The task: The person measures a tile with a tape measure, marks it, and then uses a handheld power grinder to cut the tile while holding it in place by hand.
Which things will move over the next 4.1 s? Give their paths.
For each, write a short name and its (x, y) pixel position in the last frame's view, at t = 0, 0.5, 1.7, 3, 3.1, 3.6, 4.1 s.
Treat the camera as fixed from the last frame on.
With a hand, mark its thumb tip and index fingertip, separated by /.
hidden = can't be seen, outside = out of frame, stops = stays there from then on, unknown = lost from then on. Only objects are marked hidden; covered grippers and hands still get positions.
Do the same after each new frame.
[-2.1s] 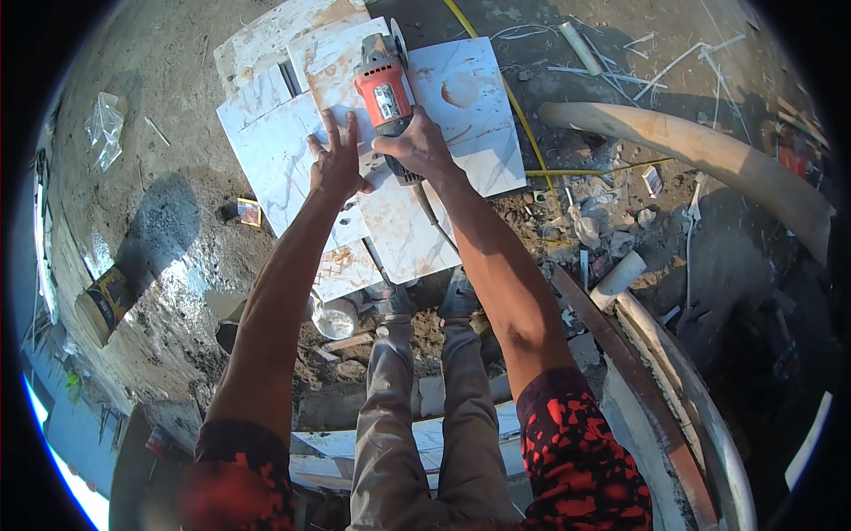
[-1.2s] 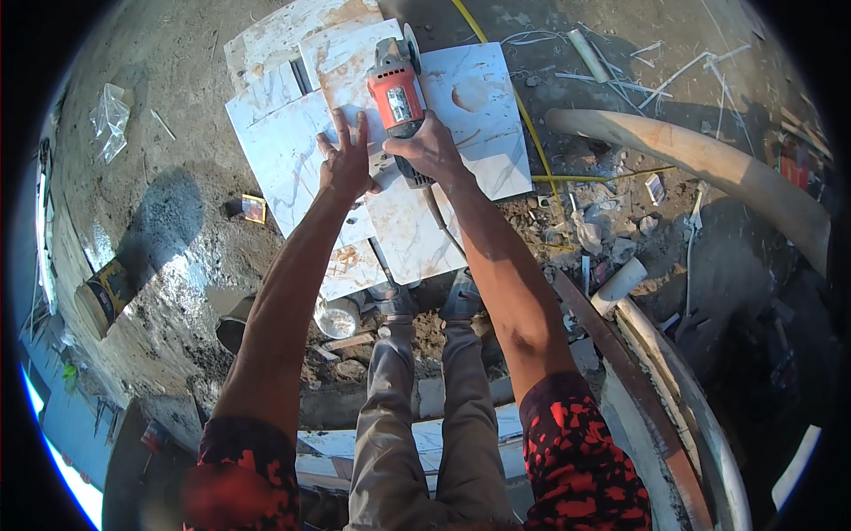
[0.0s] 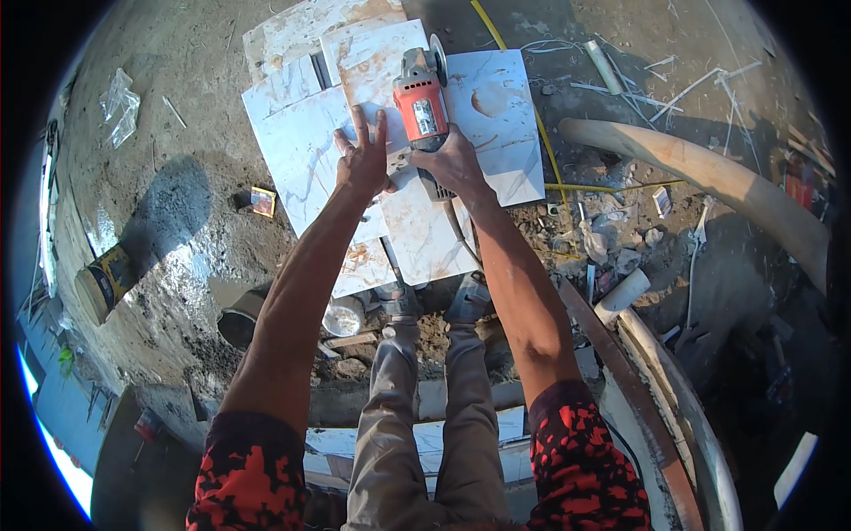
red angle grinder: (424, 118) (428, 113) (434, 135) (436, 141) (438, 138) (441, 144) (440, 151)
right hand: (414, 156)/(436, 132) (416, 153)/(437, 129) (423, 176)/(440, 154) (425, 182)/(442, 161) (425, 179)/(443, 157) (425, 184)/(441, 164) (428, 193)/(445, 171)

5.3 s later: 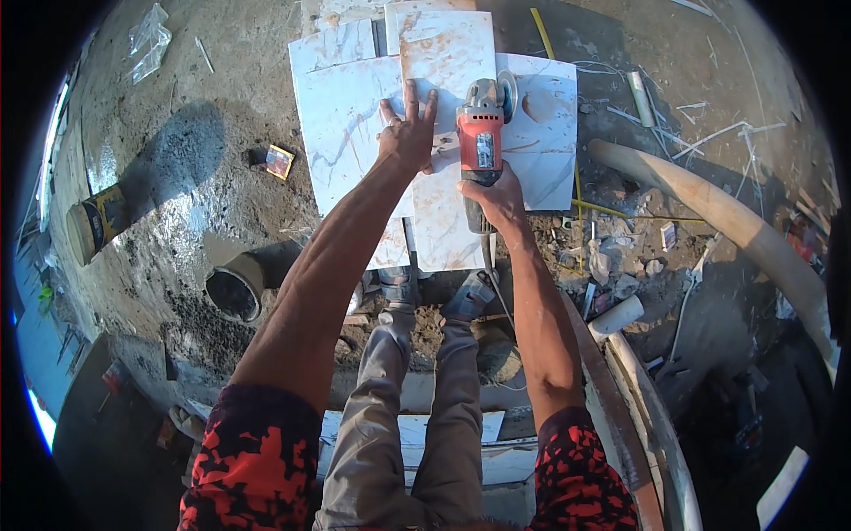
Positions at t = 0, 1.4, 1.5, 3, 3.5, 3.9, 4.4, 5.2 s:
red angle grinder: (481, 149) (481, 164) (482, 162) (484, 170) (485, 171) (482, 182) (483, 186) (484, 199)
right hand: (463, 187)/(479, 169) (462, 204)/(480, 184) (463, 201)/(481, 181) (465, 211)/(482, 189) (466, 212)/(482, 192) (464, 220)/(483, 198) (465, 224)/(482, 202) (466, 238)/(482, 214)

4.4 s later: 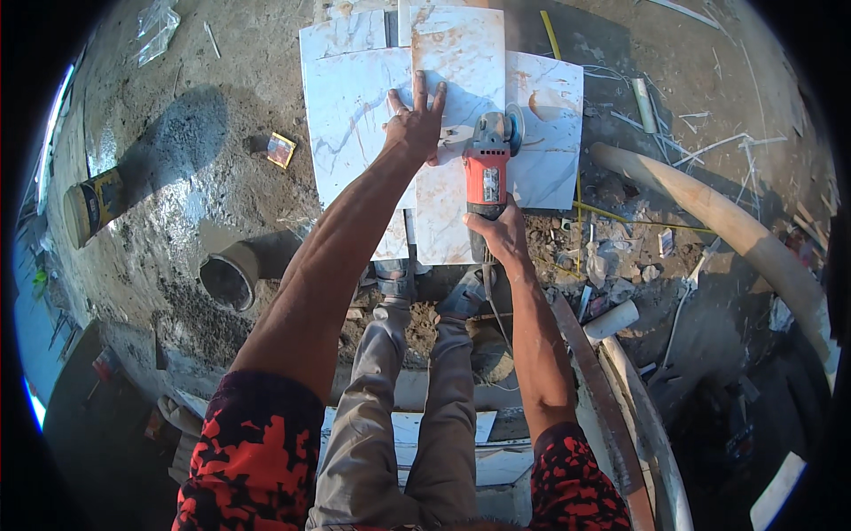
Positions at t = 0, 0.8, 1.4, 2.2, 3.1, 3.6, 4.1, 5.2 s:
red angle grinder: (488, 181) (488, 194) (488, 193) (484, 203) (488, 208) stops
right hand: (468, 218)/(486, 197) (468, 232)/(485, 209) (469, 229)/(486, 207) (466, 238)/(481, 216) (469, 246)/(485, 222) stops

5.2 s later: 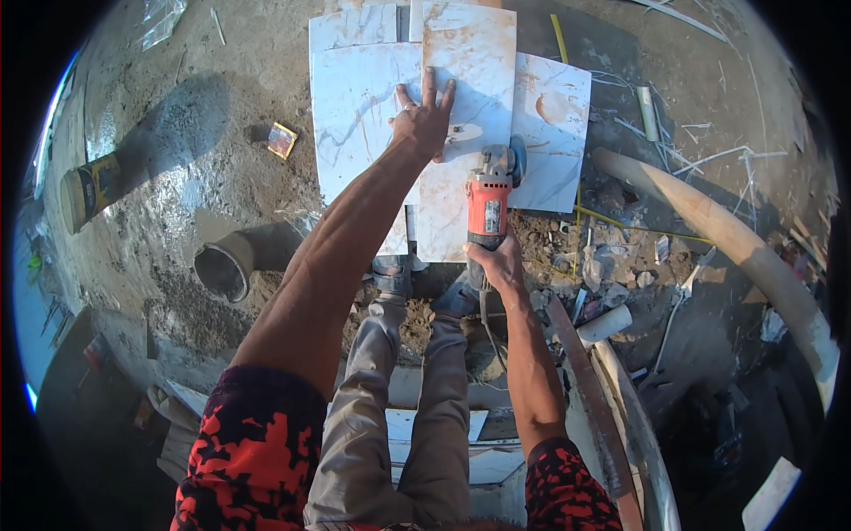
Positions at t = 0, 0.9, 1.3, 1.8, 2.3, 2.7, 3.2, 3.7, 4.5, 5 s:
red angle grinder: (488, 211) (487, 217) (486, 222) (486, 226) (487, 226) (486, 228) (487, 228) (486, 231) (486, 237) (486, 238)
right hand: (468, 247)/(485, 225) (468, 255)/(486, 232) (467, 259)/(486, 237) (467, 261)/(486, 239) (468, 259)/(485, 237) (467, 262)/(484, 241) (468, 263)/(485, 242) (468, 267)/(483, 247) (467, 272)/(484, 252) (466, 272)/(482, 254)

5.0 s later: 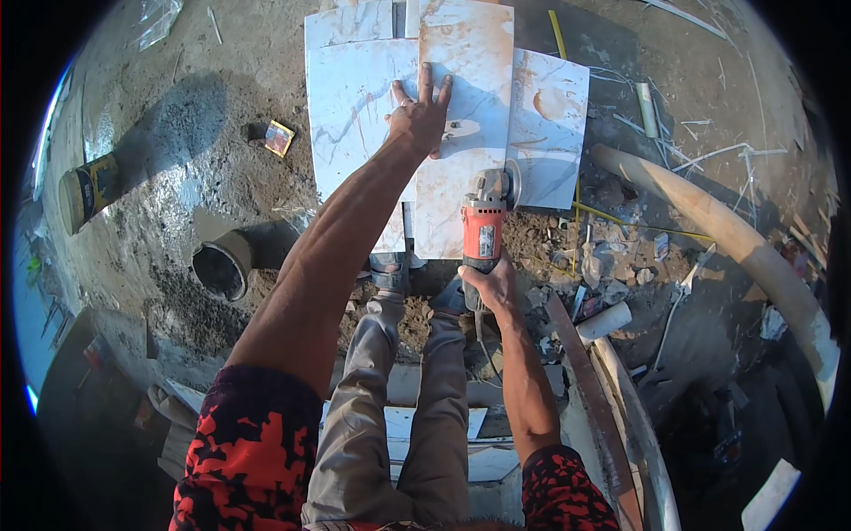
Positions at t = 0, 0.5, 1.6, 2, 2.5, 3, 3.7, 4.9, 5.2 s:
red angle grinder: (483, 235) (482, 237) (483, 242) (481, 241) (483, 246) (480, 252) (551, 292) (479, 226) (472, 226)
right hand: (463, 269)/(479, 251) (463, 273)/(479, 253) (463, 276)/(481, 256) (463, 277)/(477, 258) (465, 282)/(482, 263) (463, 287)/(480, 266) (529, 318)/(541, 306) (467, 270)/(481, 258) (461, 269)/(476, 257)

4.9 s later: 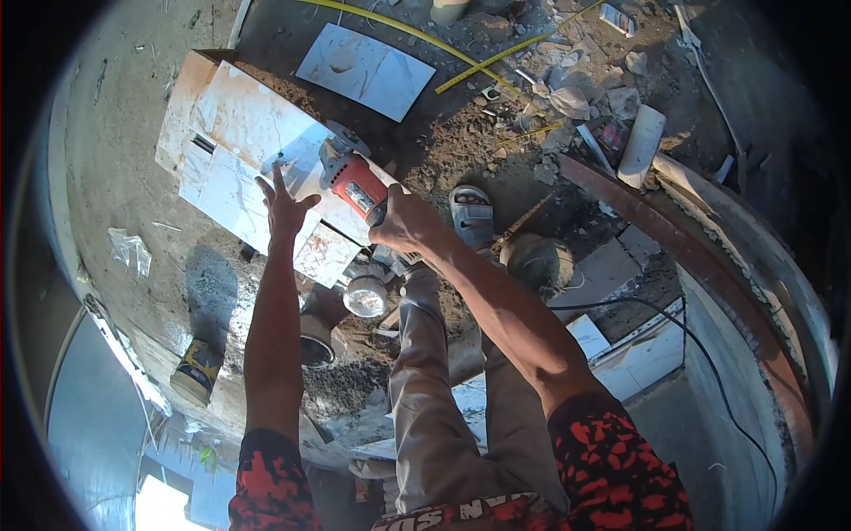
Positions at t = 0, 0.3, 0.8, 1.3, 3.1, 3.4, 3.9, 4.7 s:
red angle grinder: (363, 190) (363, 193) (365, 195) (368, 196) (456, 200) (472, 190) (509, 195) (374, 192)
long stained white marble tile: (300, 146) (300, 146) (300, 146) (300, 146) (300, 146) (300, 146) (285, 167) (292, 166)
right hand: (384, 229)/(399, 205) (382, 231)/(399, 207) (384, 234)/(400, 205) (386, 236)/(401, 206) (452, 244)/(452, 215) (467, 231)/(485, 206) (508, 231)/(520, 208) (389, 234)/(404, 200)

